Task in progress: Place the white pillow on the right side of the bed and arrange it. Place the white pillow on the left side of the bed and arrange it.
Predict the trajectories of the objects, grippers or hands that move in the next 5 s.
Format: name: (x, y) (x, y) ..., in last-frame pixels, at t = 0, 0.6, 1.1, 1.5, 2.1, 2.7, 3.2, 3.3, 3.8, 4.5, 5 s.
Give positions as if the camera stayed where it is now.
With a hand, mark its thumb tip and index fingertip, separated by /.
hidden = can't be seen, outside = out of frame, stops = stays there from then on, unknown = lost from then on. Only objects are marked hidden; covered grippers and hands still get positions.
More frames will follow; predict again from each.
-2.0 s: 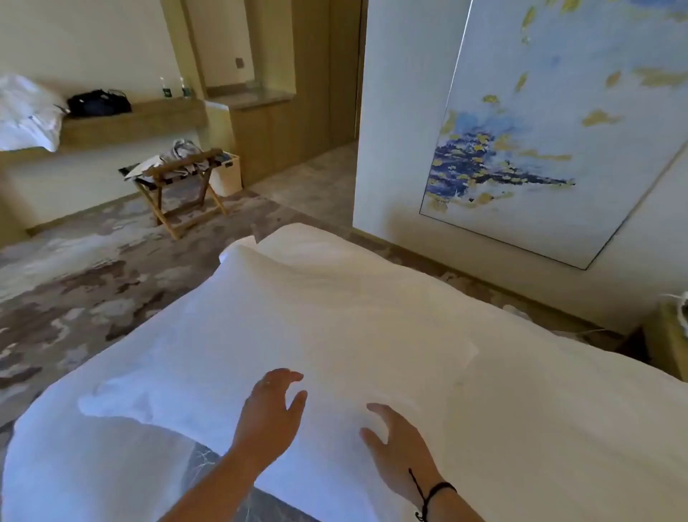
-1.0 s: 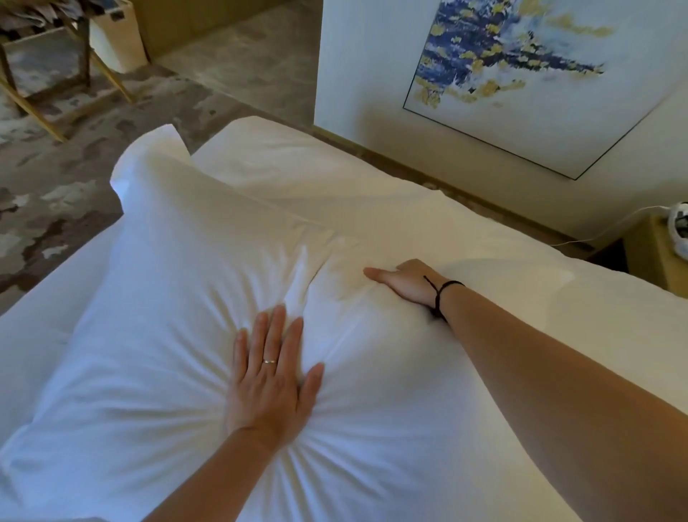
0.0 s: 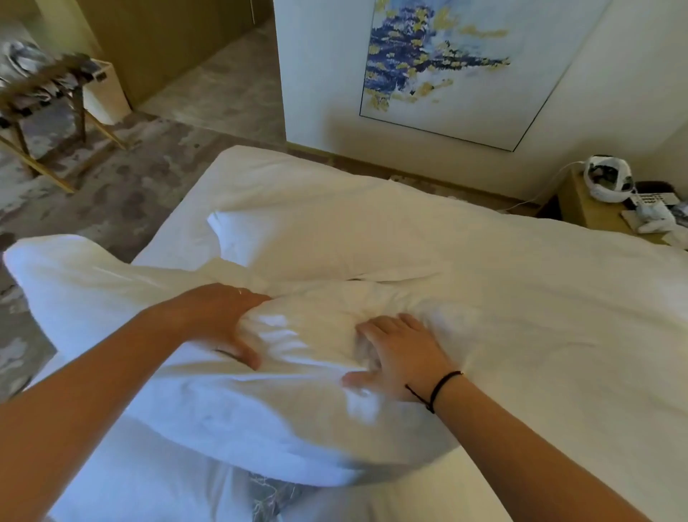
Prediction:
large white pillow: (290, 371) (307, 397) outside outside outside outside outside outside outside outside hidden
left hand: (258, 367)/(277, 297) (309, 318)/(296, 317) (594, 391)/(579, 402) outside outside outside outside outside outside (554, 439)/(553, 435) (380, 404)/(381, 404)
right hand: (345, 382)/(359, 336) (401, 375)/(419, 383) outside outside outside outside outside outside outside (638, 438)/(611, 415) (474, 406)/(459, 390)

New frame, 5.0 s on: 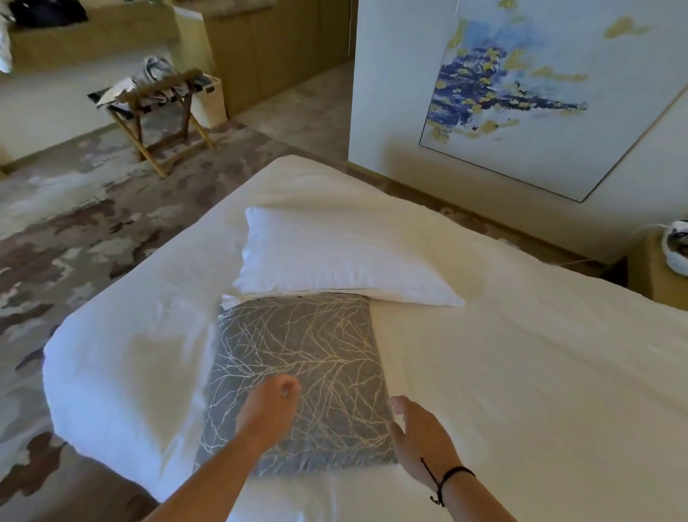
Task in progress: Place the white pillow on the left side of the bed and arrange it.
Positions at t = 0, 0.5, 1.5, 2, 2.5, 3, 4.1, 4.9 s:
smaller white pillow: (339, 256) (339, 256) (321, 245) (301, 231) (232, 254) (245, 258) (240, 260) (290, 363)
left hand: (298, 384)/(301, 386) (245, 367)/(249, 376) (242, 282)/(246, 262) (236, 249)/(236, 246) (166, 263)/(169, 226) (200, 253)/(213, 251) (187, 234)/(225, 196) (268, 346)/(274, 314)
right hand: (389, 414)/(384, 396) (315, 357)/(316, 343) (257, 296)/(264, 289) (266, 272)/(278, 243) (243, 265)/(244, 233) (249, 241)/(253, 270) (246, 235)/(261, 229) (317, 380)/(352, 355)

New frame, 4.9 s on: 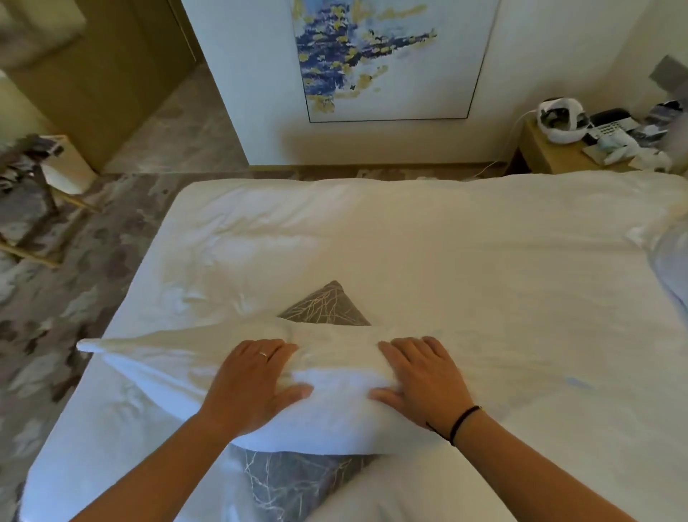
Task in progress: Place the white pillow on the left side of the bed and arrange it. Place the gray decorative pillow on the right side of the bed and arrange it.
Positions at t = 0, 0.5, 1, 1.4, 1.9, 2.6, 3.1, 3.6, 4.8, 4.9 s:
smaller white pillow: (333, 387) (343, 393) (475, 421) (633, 437) outside outside outside stops
gray branch-patterned pillow: (306, 468) (306, 468) (306, 468) (306, 468) (306, 468) (306, 468) (306, 468) (306, 468) (469, 313) (547, 281)
left hand: (306, 385)/(292, 350) (331, 372)/(316, 379) (514, 386)/(482, 393) outside outside outside (515, 434)/(490, 415) (365, 460)/(349, 434) (563, 405)/(479, 330) (651, 391)/(560, 308)
right hand: (371, 389)/(386, 348) (407, 388)/(418, 393) (616, 415)/(646, 445) outside outside outside (596, 403)/(576, 373) (425, 416)/(421, 387) (542, 322)/(575, 329) (641, 304)/outside

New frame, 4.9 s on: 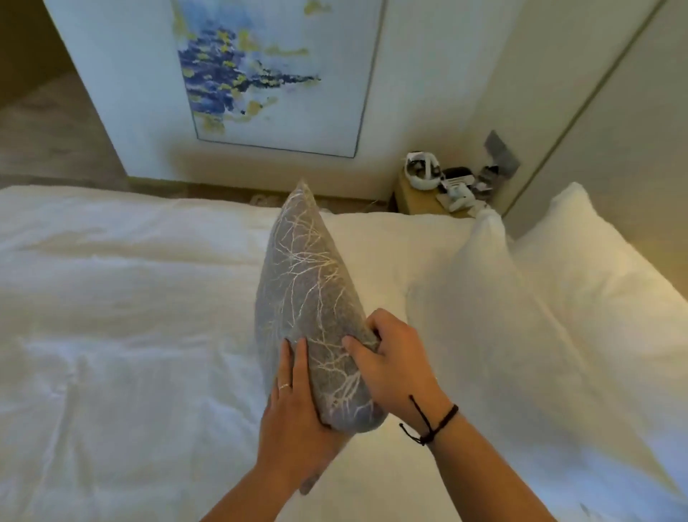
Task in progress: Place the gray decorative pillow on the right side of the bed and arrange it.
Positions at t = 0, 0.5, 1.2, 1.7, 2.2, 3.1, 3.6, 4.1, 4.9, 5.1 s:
large white pillow: (607, 301) (607, 301) (607, 301) (607, 301) (607, 301) outside outside (657, 337) (625, 325) (633, 328)
gray branch-patterned pillow: (310, 312) (463, 324) stops
left hand: (362, 423)/(296, 340) (512, 419)/(483, 357) (580, 440)/(569, 398) (644, 410)/(639, 377) outside outside outside (651, 288)/(662, 280) (645, 243)/(636, 241) (650, 238)/(643, 238)
right hand: (344, 337)/(369, 345) (541, 367)/(556, 336) (654, 469)/(665, 430) outside outside outside outside outside outside outside

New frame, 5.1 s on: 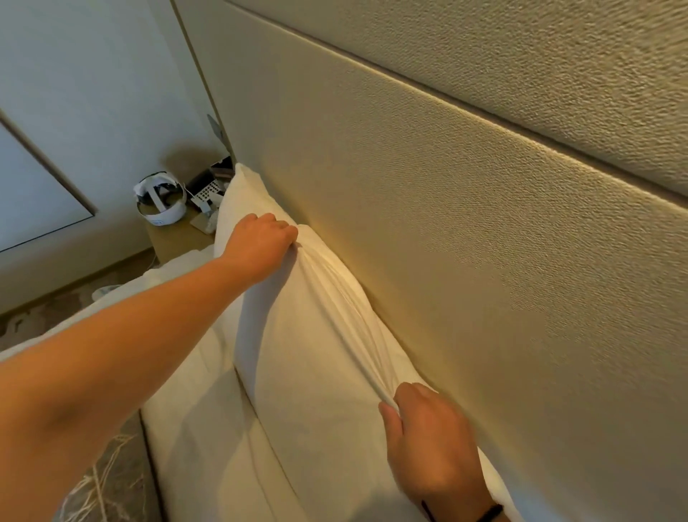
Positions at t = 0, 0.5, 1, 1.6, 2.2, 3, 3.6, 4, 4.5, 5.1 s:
large white pillow: (317, 371) (331, 388) (343, 391) (361, 398) (369, 392) (310, 352) (301, 330) (302, 339) (348, 350) (348, 350)
smaller white pillow: (210, 441) (210, 441) (210, 441) (210, 441) (210, 441) (210, 441) (210, 441) (210, 441) (203, 455) (191, 496)
left hand: (285, 241)/(285, 242) (341, 316)/(349, 303) (348, 261)/(346, 261) (357, 304)/(353, 302) (368, 278)/(363, 277) (332, 270)/(328, 264) (283, 183)/(285, 180) (283, 230)/(275, 211) (182, 385)/(212, 365) (159, 372)/(168, 364)
right hand: (376, 409)/(397, 419) (394, 423)/(410, 427) (477, 431)/(462, 439) outside outside (365, 315)/(350, 303) (376, 329)/(359, 311) (347, 340)/(350, 344) (220, 476)/(248, 450) (224, 499)/(238, 521)

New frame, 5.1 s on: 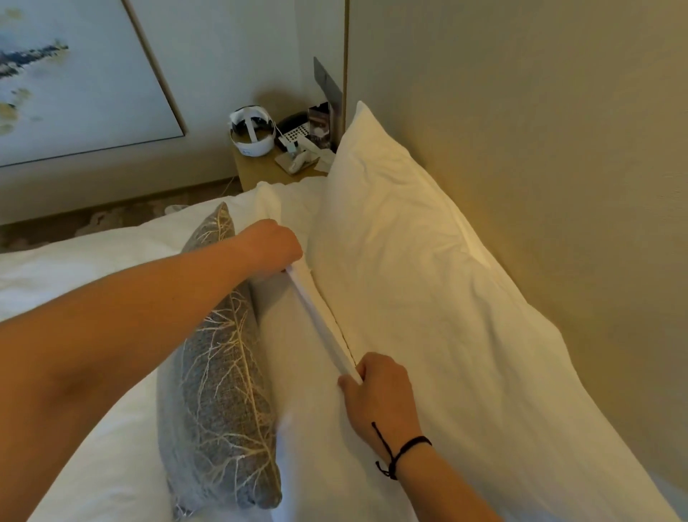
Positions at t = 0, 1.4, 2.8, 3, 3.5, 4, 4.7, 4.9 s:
smaller white pillow: (312, 361) (324, 383) (305, 318) (304, 323) (298, 312) stops
gray branch-patterned pillow: (218, 377) (218, 377) (218, 377) (218, 377) (225, 375) (247, 372) (280, 356) (291, 354)
left hand: (280, 262)/(285, 259) (340, 302)/(337, 304) (308, 194)/(305, 198) (308, 225)/(314, 203) (179, 323)/(169, 318) (174, 362)/(173, 357) (231, 343)/(217, 345) (228, 363)/(220, 358)
right hand: (342, 370)/(361, 386) outside (361, 329)/(354, 331) (353, 330)/(341, 329) (206, 370)/(218, 325) (217, 407)/(205, 355) (223, 377)/(236, 332) (187, 373)/(188, 333)

